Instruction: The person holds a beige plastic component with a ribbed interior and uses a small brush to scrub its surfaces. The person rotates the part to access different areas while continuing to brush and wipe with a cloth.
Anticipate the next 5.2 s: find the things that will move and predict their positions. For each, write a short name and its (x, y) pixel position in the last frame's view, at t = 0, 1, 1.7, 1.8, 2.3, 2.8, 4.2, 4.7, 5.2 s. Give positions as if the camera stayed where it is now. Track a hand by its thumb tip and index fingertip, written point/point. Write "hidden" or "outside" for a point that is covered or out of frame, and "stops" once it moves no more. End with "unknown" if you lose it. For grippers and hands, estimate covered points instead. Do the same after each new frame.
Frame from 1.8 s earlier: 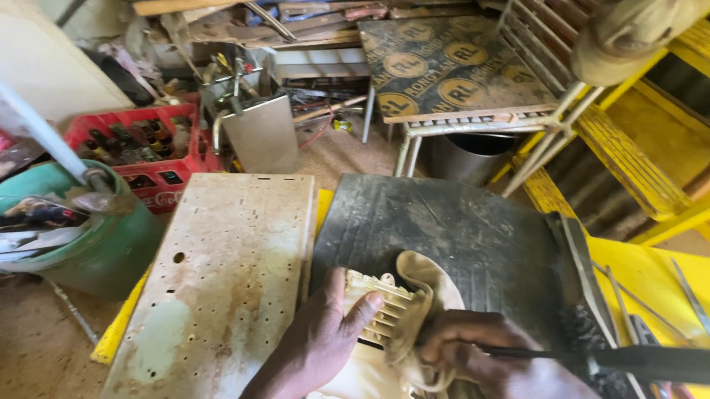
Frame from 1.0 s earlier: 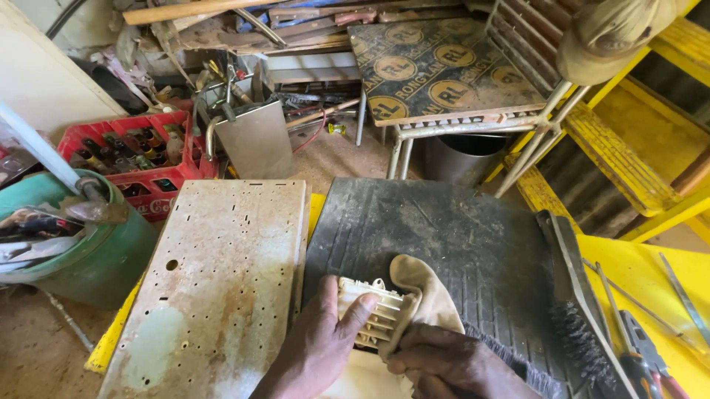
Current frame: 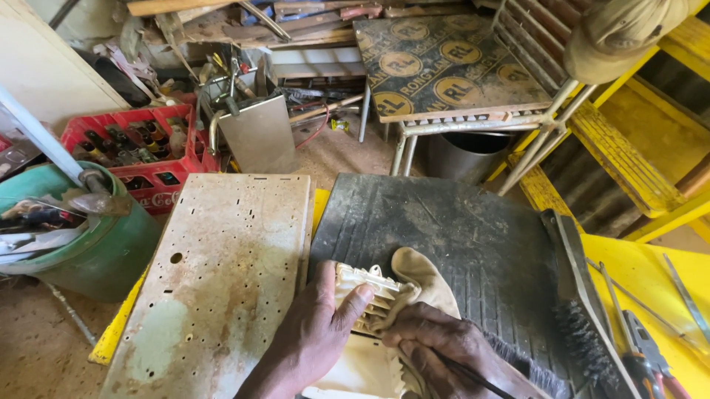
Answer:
black-handled screwdriver: (488, 386) (486, 385) (484, 385) (475, 384) (534, 364) (469, 387) hidden (542, 346) (553, 353)
left hand: (367, 287)/(343, 291) (370, 284)/(344, 289) (372, 282)/(344, 271) (370, 281)/(341, 266) (374, 283)/(349, 290) (374, 285)/(348, 290) (371, 282)/(343, 295) (364, 275)/(343, 282) (358, 271)/(332, 262)
right hand: (411, 346)/(383, 340) (412, 352)/(387, 344) (420, 349)/(400, 354) (425, 350)/(406, 355) (419, 330)/(396, 344) (403, 340)/(384, 344) (399, 353)/(378, 343) (427, 320)/(400, 319) (437, 327)/(408, 333)

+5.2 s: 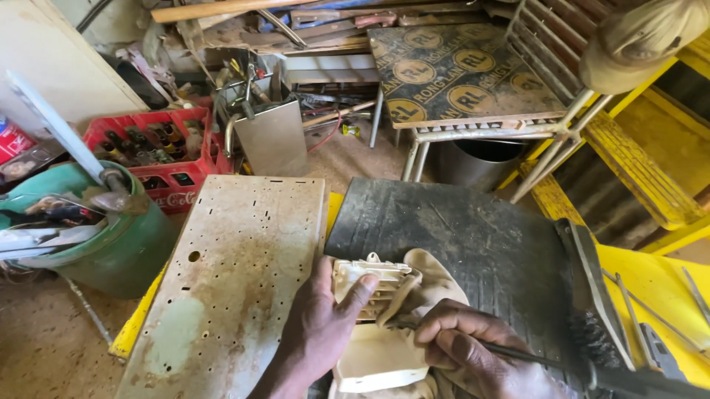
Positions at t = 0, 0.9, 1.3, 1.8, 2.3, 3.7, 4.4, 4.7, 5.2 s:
beige ribbed plastic housing: (373, 324) (389, 305) (383, 312) (364, 304) (339, 276) (387, 295) stops
beige cloth: (427, 297) (444, 300) (438, 298) (437, 306) (466, 324) (464, 282) (464, 282) (465, 281) (437, 366)
black-handled screwdriver: (571, 368) hidden hidden (593, 374) (641, 322) (525, 342) (512, 338) (518, 331) (552, 300)
left hand: (372, 277)/(346, 267) (396, 296)/(369, 282) (384, 290)/(356, 286) (356, 278)/(330, 271) (313, 254)/(303, 252) (370, 258)/(396, 274) (368, 254)/(402, 286) (376, 257)/(398, 268) (356, 250)/(386, 273)
right hand: (452, 336)/(421, 341) (406, 355)/(387, 353) (410, 361)/(393, 356) (467, 363)/(428, 376) (579, 314)/(562, 326) (410, 316)/(402, 308) (407, 307)/(396, 307) (407, 330)/(395, 332) (428, 297)/(422, 297)

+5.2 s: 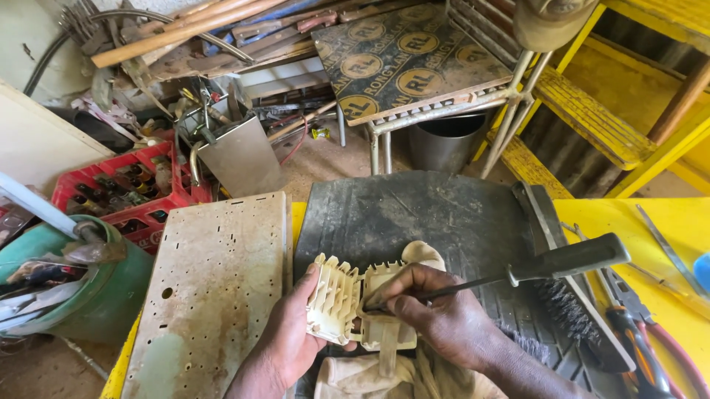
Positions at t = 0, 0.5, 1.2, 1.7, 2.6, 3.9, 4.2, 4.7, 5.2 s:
beige ribbed plastic housing: (355, 303) (353, 306) (346, 302) (346, 303) (348, 302) (347, 302) (346, 304) (340, 303) (348, 311)
beige cloth: (405, 366) (392, 369) (401, 278) (395, 372) (398, 282) (401, 286) (404, 287) (396, 287) (413, 289)
black-handled screwdriver: (501, 277) (506, 299) (467, 358) (498, 285) (469, 347) (464, 346) (448, 359) (476, 351) (512, 323)
left hand: (314, 266)/(351, 281) (321, 268)/(362, 288) (314, 270)/(345, 269) (312, 264)/(351, 281) (319, 269)/(333, 265) (311, 268)/(352, 276) (309, 274)/(345, 278) (304, 269)/(353, 278) (306, 272)/(363, 279)
right hand: (387, 299)/(382, 300) (386, 313)/(385, 313) (364, 332)/(356, 330) (382, 307)/(384, 310) (353, 348)/(353, 351) (345, 342)/(348, 342) (353, 346)/(341, 345) (350, 349)/(331, 331) (375, 330)/(363, 327)

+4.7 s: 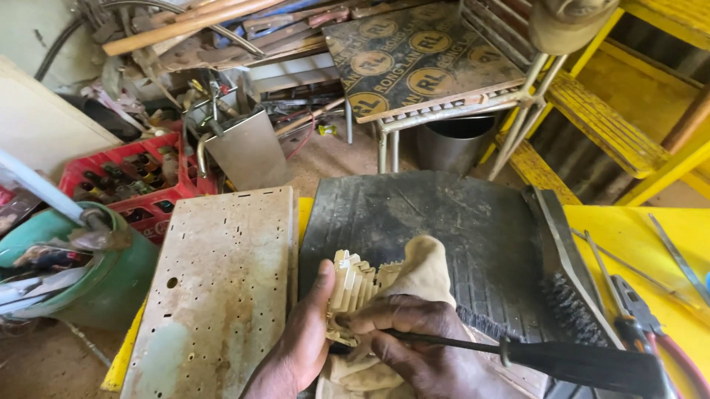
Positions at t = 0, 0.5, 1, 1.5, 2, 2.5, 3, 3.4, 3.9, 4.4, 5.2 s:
beige ribbed plastic housing: (355, 297) (363, 306) (373, 311) (365, 313) (367, 309) (374, 306) (372, 314) stops
beige cloth: (419, 283) (433, 285) (439, 279) (435, 279) (434, 281) (440, 282) (405, 364) (394, 368) (395, 367) (401, 341) (398, 329)
black-handled screwdriver: (501, 350) (536, 324) (467, 369) (513, 332) (516, 339) (499, 298) (550, 318) (538, 373) (523, 364) (550, 346) (543, 344)
left hand: (322, 262)/(367, 273) (323, 264)/(378, 274) (351, 275)/(392, 303) (345, 269)/(387, 297) (355, 267)/(391, 314) (350, 265)/(389, 295) (350, 266)/(387, 291) (353, 267)/(390, 295) (358, 265)/(395, 295) (357, 267)/(391, 305) (355, 270)/(366, 270)
right hand: (373, 343)/(350, 325) (394, 325)/(382, 322) (394, 302)/(383, 286) (395, 323)/(393, 317) (399, 326)/(399, 325) (396, 347)/(395, 347) (414, 332)/(413, 332) (411, 336)/(410, 338) (406, 345)/(398, 349) (419, 341)/(417, 350) (409, 354)/(404, 350)

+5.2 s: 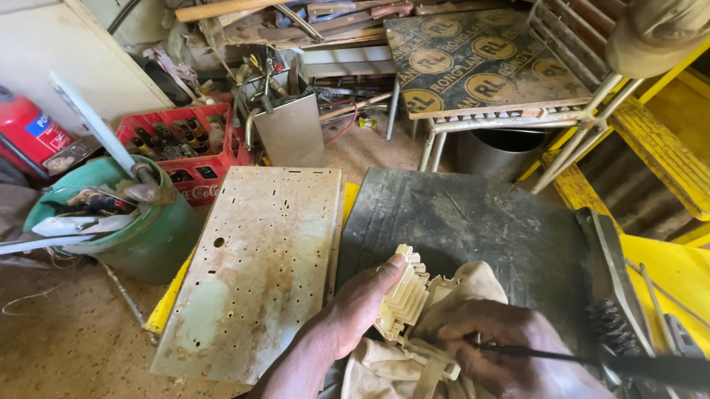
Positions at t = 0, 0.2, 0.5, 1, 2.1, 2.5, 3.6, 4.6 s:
beige ribbed plastic housing: (410, 304) (410, 304) (411, 304) (403, 302) (402, 299) (399, 299) (401, 287) (382, 249)
beige cloth: (438, 321) (443, 316) (440, 324) (436, 311) (449, 297) (450, 300) (456, 283) (471, 286)
black-handled screwdriver: (593, 361) (586, 367) (586, 369) (476, 376) (479, 393) (469, 396) (461, 354) hidden
left hand: (400, 257)/(403, 261) (400, 258)/(406, 266) (399, 256)/(406, 262) (398, 259)/(416, 273) (389, 259)/(394, 261) (386, 263)/(395, 271) (375, 249)/(413, 263) (346, 255)/(375, 245)
right hand: (447, 346)/(441, 343) (445, 384)/(426, 363) (446, 363)/(446, 357) (429, 364)/(429, 347) (406, 348)/(407, 355) (396, 355)/(400, 354) (427, 344)/(425, 340) (432, 328)/(405, 314)

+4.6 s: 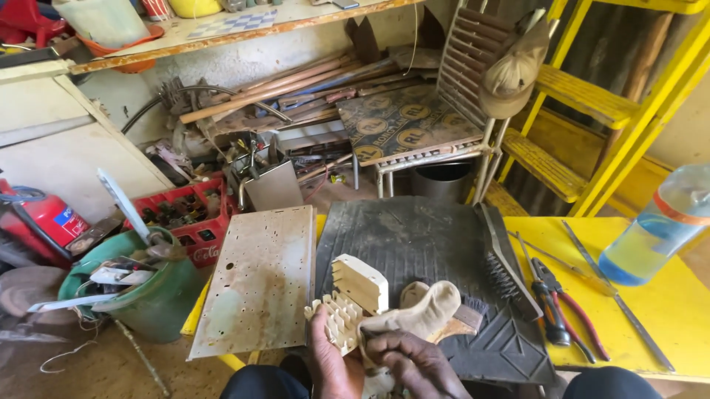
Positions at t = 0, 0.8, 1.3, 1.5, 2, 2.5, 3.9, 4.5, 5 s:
beige cloth: (416, 317) (424, 331) (426, 337) (430, 337) (430, 338) (428, 335) (424, 346) (426, 356) (402, 367)
black-handled screwdriver: hidden (405, 372) outside (513, 398) outside outside outside outside (537, 394)
left hand: (319, 308)/(344, 297) (314, 317)/(345, 307) (328, 321)/(352, 306) (323, 321)/(347, 305) (322, 319)/(342, 305) (312, 325)/(339, 308) (323, 317)/(372, 310) (334, 310)/(373, 302) (304, 300)/(330, 285)
right hand: (389, 357)/(369, 350) (386, 368)/(390, 369) (390, 360)/(394, 363) (396, 357)/(399, 359) (385, 363)/(390, 363) (389, 374)/(388, 376) (381, 387)/(379, 390) (367, 380)/(368, 381) outside

